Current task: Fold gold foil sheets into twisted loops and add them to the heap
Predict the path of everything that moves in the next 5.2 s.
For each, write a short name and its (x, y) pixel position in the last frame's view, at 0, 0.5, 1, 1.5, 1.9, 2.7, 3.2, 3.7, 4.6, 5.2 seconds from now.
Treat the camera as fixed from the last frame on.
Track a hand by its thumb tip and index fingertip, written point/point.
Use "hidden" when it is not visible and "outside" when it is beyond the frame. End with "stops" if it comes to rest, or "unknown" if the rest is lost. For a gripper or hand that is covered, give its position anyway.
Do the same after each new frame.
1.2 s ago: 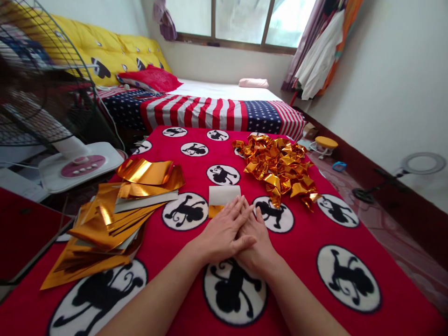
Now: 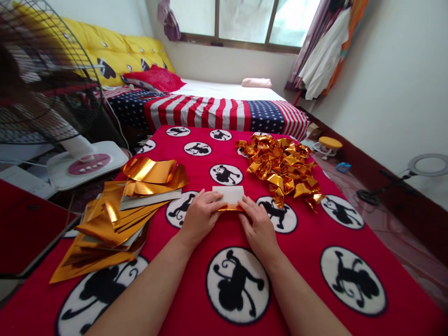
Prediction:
gold foil sheet with white back: (228, 199) (231, 203) (229, 200) (229, 201) (228, 201) (230, 201) (230, 199) (226, 212) stops
left hand: (222, 209)/(229, 205) (232, 212)/(233, 213) (225, 210)/(228, 212) (222, 206)/(225, 208) (218, 203)/(219, 204) (216, 198)/(215, 199) (214, 194)/(214, 188) (194, 185)/(206, 185) (222, 204)/(222, 194) (225, 207)/(223, 198)
right hand: (242, 214)/(237, 202) (236, 212)/(234, 214) (235, 210)/(233, 214) (238, 208)/(237, 211) (241, 208)/(239, 210) (246, 203)/(248, 208) (244, 205)/(246, 205) (243, 197)/(245, 199) (238, 208)/(239, 198) (236, 209)/(237, 196)

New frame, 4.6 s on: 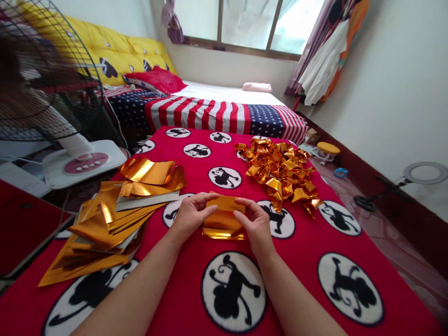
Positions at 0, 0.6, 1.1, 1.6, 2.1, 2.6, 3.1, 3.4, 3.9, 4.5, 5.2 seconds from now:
left hand: (220, 208)/(220, 197) (223, 210)/(221, 201) (221, 208)/(220, 202) (219, 205)/(219, 205) (220, 207)/(217, 197) (219, 207)/(218, 202) (217, 205)/(217, 207) (217, 206)/(216, 208) (219, 206)/(217, 207) (224, 210)/(219, 206) (226, 213)/(225, 211)
right hand: (235, 212)/(237, 201) (234, 213)/(235, 199) (238, 207)/(235, 203) (236, 209)/(235, 206) (238, 209)/(244, 200) (237, 208)/(240, 204) (237, 208)/(240, 204) (236, 209)/(240, 205) (236, 209)/(239, 210) (236, 209)/(237, 212) (233, 212)/(234, 217)

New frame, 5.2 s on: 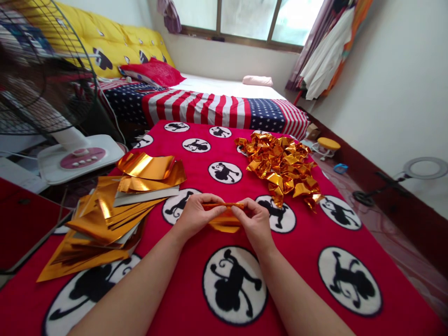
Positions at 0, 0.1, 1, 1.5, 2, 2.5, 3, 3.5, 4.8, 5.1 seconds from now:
left hand: (227, 208)/(225, 206) (227, 207)/(225, 206) (226, 205)/(224, 204) (222, 202)/(219, 198) (221, 200)/(218, 198) (223, 200)/(218, 198) (222, 200)/(218, 199) (221, 199)/(218, 199) (216, 200)/(214, 204) (213, 204)/(210, 208)
right hand: (234, 207)/(235, 212) (234, 206)/(236, 212) (236, 206)/(238, 214) (241, 203)/(242, 209) (242, 202)/(241, 209) (243, 202)/(243, 212) (243, 203)/(243, 205) (246, 201)/(245, 207) (243, 202)/(241, 211) (239, 205)/(239, 213)

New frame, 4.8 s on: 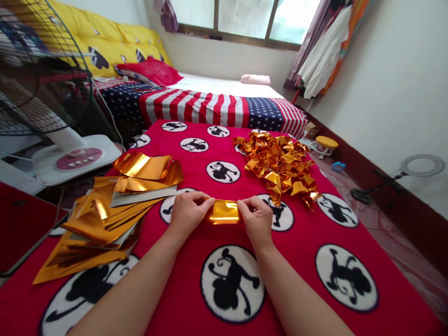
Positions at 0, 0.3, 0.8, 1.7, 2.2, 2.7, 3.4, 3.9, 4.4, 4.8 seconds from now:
gold foil sheet with white back: (225, 212) (223, 217) (223, 217) (216, 217) (217, 216) (206, 210) (218, 216) stops
left hand: (214, 199)/(212, 204) (211, 203)/(208, 207) (212, 204)/(218, 204) (212, 205)/(220, 205) (208, 204)/(214, 206) (242, 230)/(233, 202) (213, 204)/(208, 188) (213, 204)/(207, 189) (213, 204)/(207, 187) (214, 200)/(210, 192)
right hand: (241, 201)/(239, 210) (237, 204)/(237, 212) (238, 206)/(238, 207) (212, 229)/(219, 207) (216, 235)/(226, 209) (223, 236)/(224, 209) (212, 233)/(224, 205) (213, 245)/(229, 211) (230, 211)/(234, 201) (227, 208)/(231, 207)

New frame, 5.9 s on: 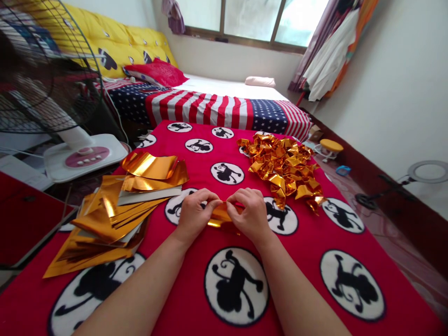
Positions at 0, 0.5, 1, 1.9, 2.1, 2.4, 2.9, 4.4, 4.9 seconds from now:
gold foil sheet with white back: (222, 214) (221, 207) (225, 211) (226, 207) (233, 200) (223, 210) (223, 197) (227, 197) (227, 204)
left hand: (219, 199)/(219, 204) (210, 193)/(209, 196) (221, 199)/(221, 196) (207, 192)/(208, 195) (200, 185)/(200, 185) (219, 197)/(218, 199) (212, 190)/(209, 185) (230, 211)/(222, 183) (221, 197)/(222, 196)
right hand: (229, 202)/(229, 207) (244, 196)/(242, 200) (231, 198)/(230, 203) (241, 196)/(241, 200) (247, 192)/(246, 196) (233, 198)/(231, 200) (234, 198)/(236, 196) (242, 192)/(244, 189) (239, 193)/(241, 190)

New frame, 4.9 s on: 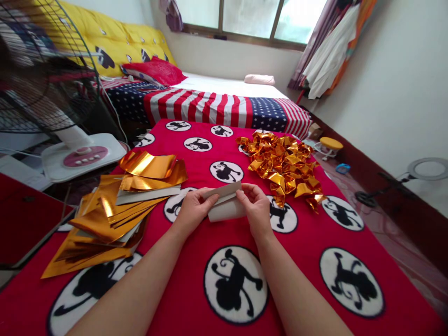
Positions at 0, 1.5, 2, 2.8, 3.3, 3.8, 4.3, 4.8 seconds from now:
left hand: (220, 195)/(221, 195) (209, 213)/(226, 208) (225, 207)/(228, 206) (216, 205)/(218, 204) (216, 204)/(214, 202) (216, 204)/(214, 205) (214, 198)/(214, 202) (218, 210)/(218, 212)
right hand: (238, 191)/(240, 188) (243, 197)/(245, 197) (244, 216)/(237, 207) (243, 204)/(242, 205) (242, 205)/(242, 206) (243, 200)/(245, 206) (243, 203)/(243, 203) (244, 209)/(242, 209)

